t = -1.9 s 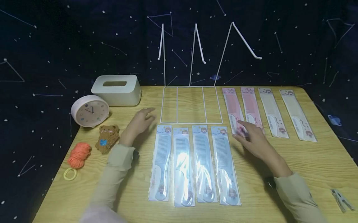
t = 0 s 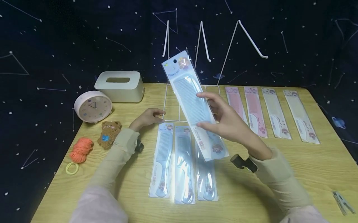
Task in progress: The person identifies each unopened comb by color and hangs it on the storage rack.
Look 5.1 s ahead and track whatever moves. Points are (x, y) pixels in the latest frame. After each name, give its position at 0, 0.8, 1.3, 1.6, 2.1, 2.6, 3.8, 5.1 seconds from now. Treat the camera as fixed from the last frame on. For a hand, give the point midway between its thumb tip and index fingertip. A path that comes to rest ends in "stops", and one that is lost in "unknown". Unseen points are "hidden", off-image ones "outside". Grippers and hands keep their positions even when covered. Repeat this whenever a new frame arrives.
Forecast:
blue packaged comb: (195, 106) (175, 87) (171, 70) (167, 65) stops
blue packaged comb: (206, 170) (206, 170) (206, 170) (206, 170) (206, 170) (205, 161) (214, 155) (179, 84)
right hand: (202, 111) (183, 89) (180, 78) (183, 80) (201, 110) (207, 147) (214, 148) (187, 85)

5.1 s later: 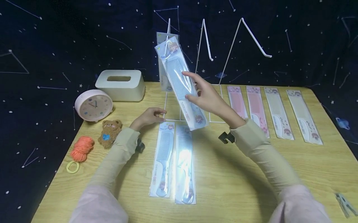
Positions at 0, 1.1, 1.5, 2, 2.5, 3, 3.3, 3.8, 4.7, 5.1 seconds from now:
blue packaged comb: (180, 84) (169, 62) (169, 62) (169, 62) (169, 62) (169, 62) (169, 62) (169, 62) hidden hidden
blue packaged comb: (185, 165) (185, 165) (185, 165) (185, 164) (200, 165) (202, 162) (197, 138) (181, 98) (171, 69) (168, 68)
right hand: (189, 85) (189, 100) (192, 140) (183, 155) (196, 157) (199, 150) (197, 131) (185, 95) (178, 78) (185, 94)

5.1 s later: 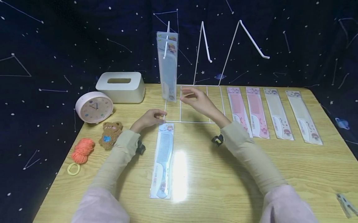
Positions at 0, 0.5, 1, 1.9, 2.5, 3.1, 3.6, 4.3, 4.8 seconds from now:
blue packaged comb: (163, 160) (163, 160) (169, 162) (186, 166) (182, 110) (176, 97) (173, 86) (169, 77) (166, 72)
right hand: (184, 95) (176, 143) (174, 149) (185, 155) (190, 112) (184, 94) (180, 84) (177, 86) (190, 91)

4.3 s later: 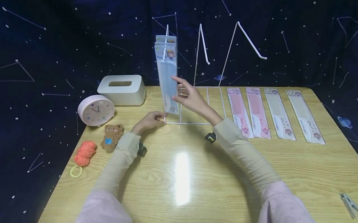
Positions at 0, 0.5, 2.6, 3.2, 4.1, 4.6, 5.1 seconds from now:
white packaged comb: (305, 116) (305, 116) (304, 116) (312, 113) (248, 109) (228, 103) (214, 88)
right hand: (177, 88) (189, 93) (309, 123) (316, 117) (260, 122) (242, 117) (222, 101)

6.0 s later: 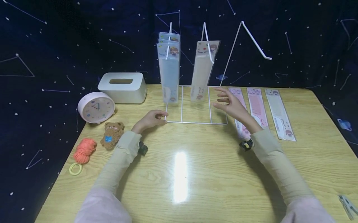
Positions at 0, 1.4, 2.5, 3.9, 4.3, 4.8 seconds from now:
white packaged comb: (280, 115) (281, 115) (260, 113) (213, 85) (205, 74) (203, 73)
right hand: (219, 96) (281, 119) (266, 125) (223, 103) (210, 95) (219, 99)

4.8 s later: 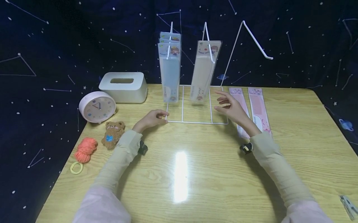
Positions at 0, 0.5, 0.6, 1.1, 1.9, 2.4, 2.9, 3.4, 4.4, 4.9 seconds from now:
pink packaged comb: (259, 111) (259, 111) (259, 111) (260, 113) (267, 115) (275, 107) (290, 97) (267, 104) (243, 68) (240, 65)
right hand: (219, 99) (255, 105) (258, 107) (262, 115) (269, 119) (278, 114) (286, 120) (269, 123) (241, 88) (242, 93)

